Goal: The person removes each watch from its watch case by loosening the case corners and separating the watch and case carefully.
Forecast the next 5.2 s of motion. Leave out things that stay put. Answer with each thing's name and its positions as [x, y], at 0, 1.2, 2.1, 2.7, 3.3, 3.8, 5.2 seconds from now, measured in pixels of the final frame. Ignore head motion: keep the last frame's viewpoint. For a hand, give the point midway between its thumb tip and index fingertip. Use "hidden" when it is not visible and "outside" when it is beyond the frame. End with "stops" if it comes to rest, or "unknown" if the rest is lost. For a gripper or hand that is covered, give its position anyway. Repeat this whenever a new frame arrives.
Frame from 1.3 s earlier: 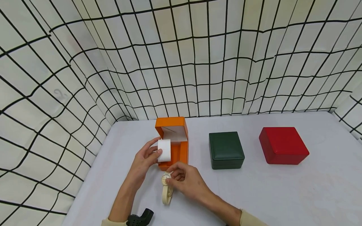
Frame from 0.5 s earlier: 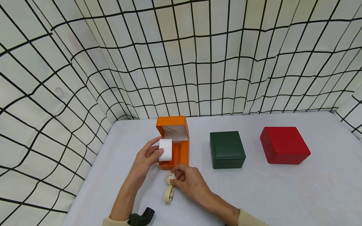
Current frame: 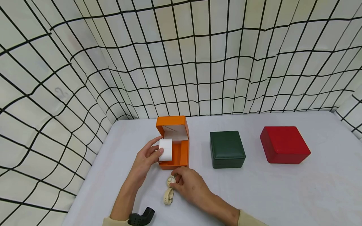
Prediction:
white watch cushion: [165, 149] [166, 149] [169, 149] [172, 148] [172, 147] [173, 149] [173, 150]
left hand: [156, 143] [156, 143] [158, 145] [161, 146] [162, 149] stops
right hand: [164, 181] [165, 176] [168, 157] [170, 152] stops

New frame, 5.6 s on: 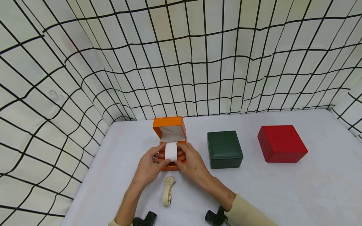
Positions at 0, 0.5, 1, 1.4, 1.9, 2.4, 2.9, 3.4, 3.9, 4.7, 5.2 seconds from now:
left hand: [161, 152] [161, 152] [161, 153] [162, 152] [163, 153] [163, 153] [162, 151] [167, 147] [177, 146] [190, 148] [196, 151]
right hand: [169, 153] [169, 153] [169, 153] [169, 154] [169, 154] [170, 153] [174, 151] [182, 145] [193, 141] [211, 137] [220, 139]

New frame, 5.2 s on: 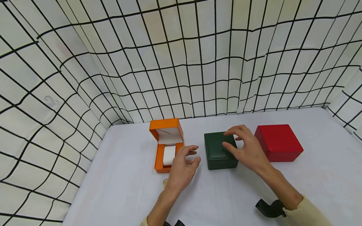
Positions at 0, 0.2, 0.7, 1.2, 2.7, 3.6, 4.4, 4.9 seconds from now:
left hand: [192, 152] [194, 153] [197, 153] [200, 154] [205, 152] stops
right hand: [216, 139] [217, 141] [215, 143] [214, 146] [215, 148] [215, 146] [215, 142] [215, 136]

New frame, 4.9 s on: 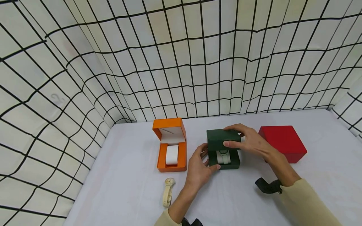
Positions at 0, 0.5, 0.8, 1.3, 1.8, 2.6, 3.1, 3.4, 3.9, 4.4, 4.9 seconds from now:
right hand: [217, 136] [217, 134] [217, 132] [217, 132] [215, 130] [215, 125] [216, 121] [216, 120] [217, 119] [221, 123] [226, 128]

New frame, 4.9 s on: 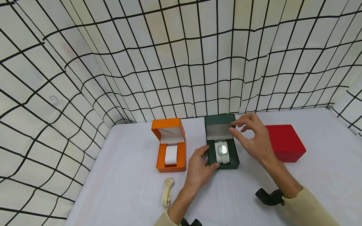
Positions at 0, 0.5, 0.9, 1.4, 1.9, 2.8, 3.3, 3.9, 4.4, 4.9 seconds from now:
right hand: [225, 128] [218, 141] [215, 145] [214, 148] [213, 149] [214, 151] [214, 149] stops

